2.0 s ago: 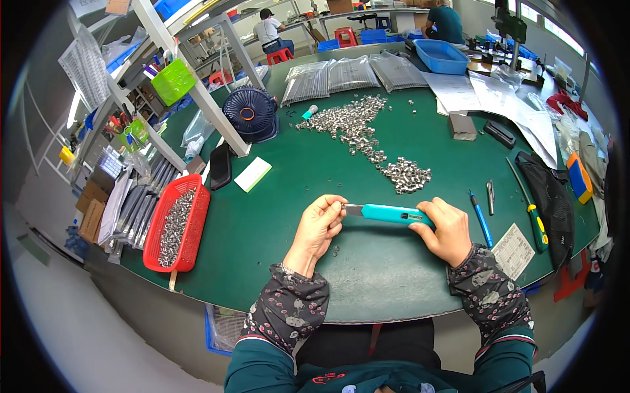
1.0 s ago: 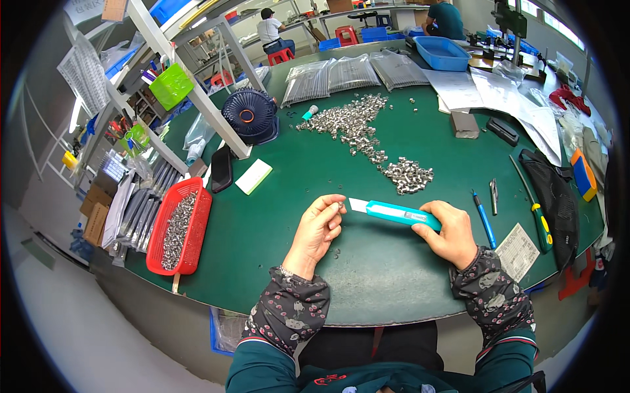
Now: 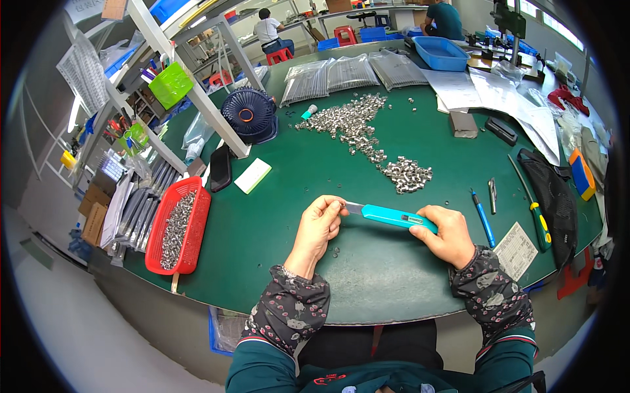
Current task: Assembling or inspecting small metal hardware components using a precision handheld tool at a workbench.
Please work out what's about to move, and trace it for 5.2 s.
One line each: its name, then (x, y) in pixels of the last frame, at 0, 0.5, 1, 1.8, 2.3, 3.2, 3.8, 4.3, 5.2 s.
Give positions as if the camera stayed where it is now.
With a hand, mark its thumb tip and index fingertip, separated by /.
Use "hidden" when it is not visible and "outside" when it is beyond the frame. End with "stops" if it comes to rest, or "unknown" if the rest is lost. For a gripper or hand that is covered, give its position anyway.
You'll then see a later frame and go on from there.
teal utility knife: (394, 216) (393, 219) (393, 216) (399, 202) (396, 210) (393, 218) (421, 174) (418, 178) (382, 204)
left hand: (337, 202)/(344, 202) (341, 205)/(343, 199) (343, 205)/(342, 201) (338, 204)/(341, 203) (335, 202)/(340, 199) (343, 210)/(345, 204) (378, 204)/(377, 200) (391, 193)/(388, 189) (381, 221)/(385, 213)
right hand: (414, 230)/(421, 219) (412, 230)/(417, 226) (412, 230)/(420, 220) (417, 225)/(426, 213) (414, 228)/(424, 216) (412, 232)/(420, 221) (436, 198)/(443, 195) (431, 201)/(440, 194) (395, 228)/(396, 219)

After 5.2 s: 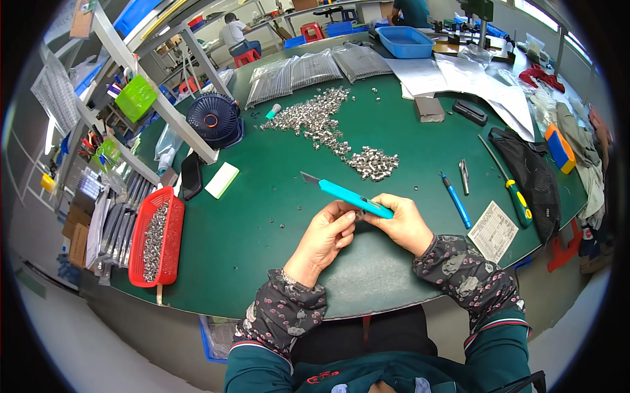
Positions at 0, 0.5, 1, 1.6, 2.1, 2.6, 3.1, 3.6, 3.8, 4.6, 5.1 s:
teal utility knife: (349, 196) (367, 195) (349, 197) (367, 178) (367, 201) (364, 207) (365, 206) (363, 206) (363, 207) (366, 210) (371, 200)
small metal sleeve: (359, 213) (341, 208) (359, 215) (346, 208) (317, 195) (316, 199) (316, 200) (315, 199) (315, 199) (322, 215) (315, 200)
left hand: (350, 213)/(353, 205) (336, 207)/(340, 202) (352, 212)/(353, 207) (341, 208)/(349, 204) (310, 195)/(316, 193) (308, 195)/(316, 195) (308, 194)/(316, 199) (308, 193)/(314, 204) (308, 193)/(315, 205) (321, 206)/(315, 219) (309, 197)/(315, 202)
right hand: (365, 219)/(366, 210) (388, 208)/(391, 200) (366, 218)/(367, 207) (374, 205)/(376, 203) (387, 210)/(389, 207) (384, 213)/(390, 212) (384, 214)/(394, 206) (384, 214)/(395, 203) (384, 214)/(395, 202) (393, 215)/(404, 198) (393, 211)/(406, 193)

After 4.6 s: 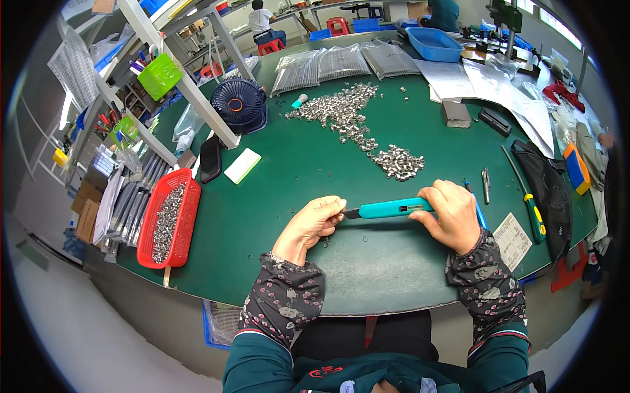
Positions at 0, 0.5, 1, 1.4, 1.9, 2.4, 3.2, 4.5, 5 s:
teal utility knife: (389, 208) (394, 199) (385, 203) (386, 204) (389, 202) (398, 185) (391, 193) (389, 192) (386, 202)
small metal sleeve: (344, 210) (338, 194) (336, 188) (339, 193) (339, 197) (337, 191) (331, 186) (335, 190) (336, 190)
left hand: (343, 201)/(336, 213) (332, 190)/(337, 196) (332, 190)/(333, 183) (335, 192)/(338, 188) (336, 196)/(340, 191) (332, 191)/(336, 188) (324, 186)/(332, 181) (330, 187)/(337, 185) (332, 189)/(336, 183)
right hand: (415, 217)/(427, 200) (416, 212)/(430, 196) (407, 214)/(413, 214) (407, 215)/(414, 214) (410, 213)/(422, 203) (418, 205)/(430, 191) (412, 210)/(423, 198) (411, 210)/(420, 199) (407, 216)/(413, 208)

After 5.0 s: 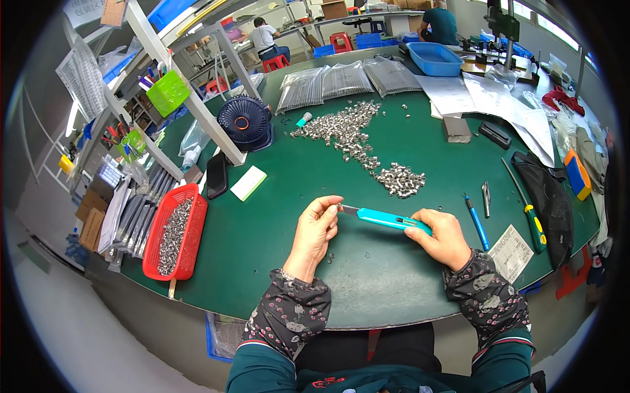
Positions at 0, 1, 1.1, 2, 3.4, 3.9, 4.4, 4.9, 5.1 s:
teal utility knife: (388, 219) (414, 181) (412, 181) (389, 219) (390, 216) (387, 224) (393, 212) (388, 221) (388, 221)
small metal sleeve: (405, 220) (405, 220) (405, 220) (337, 207) stops
left hand: (336, 206)/(339, 200) (394, 226)/(389, 215) (399, 225)/(396, 212) (331, 207)/(337, 203) (333, 206)/(341, 201) (332, 205)/(340, 207) (330, 206)/(339, 208) (333, 206)/(337, 203) (337, 207)/(340, 203)
right hand: (408, 232)/(415, 224) (428, 204)/(437, 197) (427, 204)/(436, 197) (408, 233)/(415, 223) (411, 231)/(419, 220) (407, 237)/(415, 226) (412, 229)/(422, 218) (408, 231)/(414, 228) (408, 231)/(413, 230)

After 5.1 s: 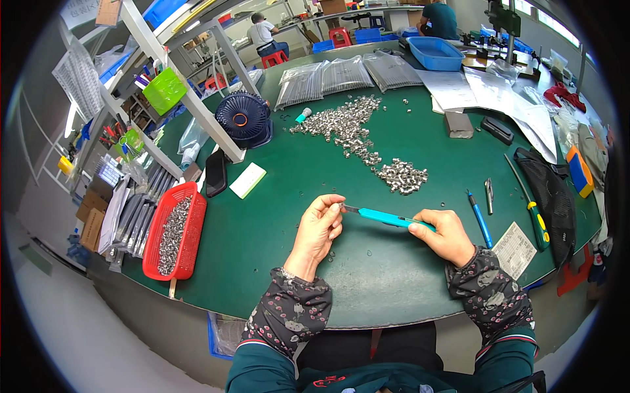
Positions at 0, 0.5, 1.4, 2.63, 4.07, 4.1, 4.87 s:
teal utility knife: (390, 218) (396, 202) (392, 213) (404, 197) (443, 253) (455, 252) (478, 213)
left hand: (338, 204)/(341, 199) (333, 204)/(342, 204) (339, 206)/(339, 199) (172, 209)/(172, 205) (283, 371)/(279, 367) (289, 369)/(284, 366) (304, 349)/(305, 349)
right hand: (411, 229)/(416, 227) (416, 222)/(427, 210) (413, 228)/(421, 217) (425, 214)/(432, 202) (453, 271)/(463, 268) (457, 275)/(467, 272) (470, 244)/(471, 252)

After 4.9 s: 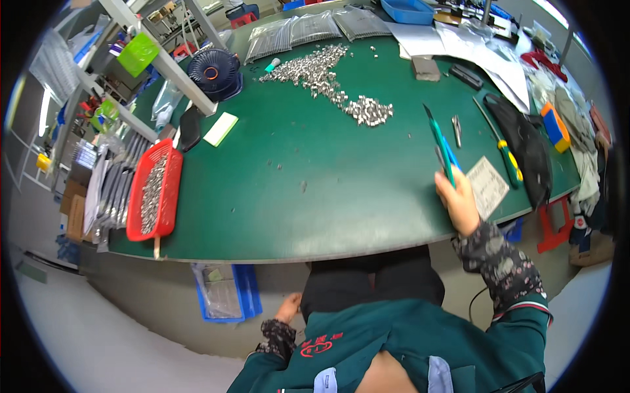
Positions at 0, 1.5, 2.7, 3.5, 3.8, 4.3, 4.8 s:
teal utility knife: (440, 145) (410, 84) (395, 99) (381, 102) (368, 107) (348, 138) (541, 124)
small metal sleeve: hidden hidden hidden (304, 129) (278, 131) (305, 132) (303, 128)
small pile of metal sleeves: (369, 111) (369, 111) (352, 125) (351, 118) stops
left hand: (288, 305)/(289, 305) (333, 216)/(337, 205) (359, 171)/(349, 157) (309, 139)/(311, 137) (274, 132)/(277, 129) (295, 133)/(297, 130) (294, 129)/(298, 129)
right hand: (434, 176)/(437, 184) (405, 113)/(402, 119) (384, 123)/(378, 126) (379, 129)/(374, 131) (373, 132)/(370, 138) (363, 153)/(366, 149) (506, 184)/(497, 178)

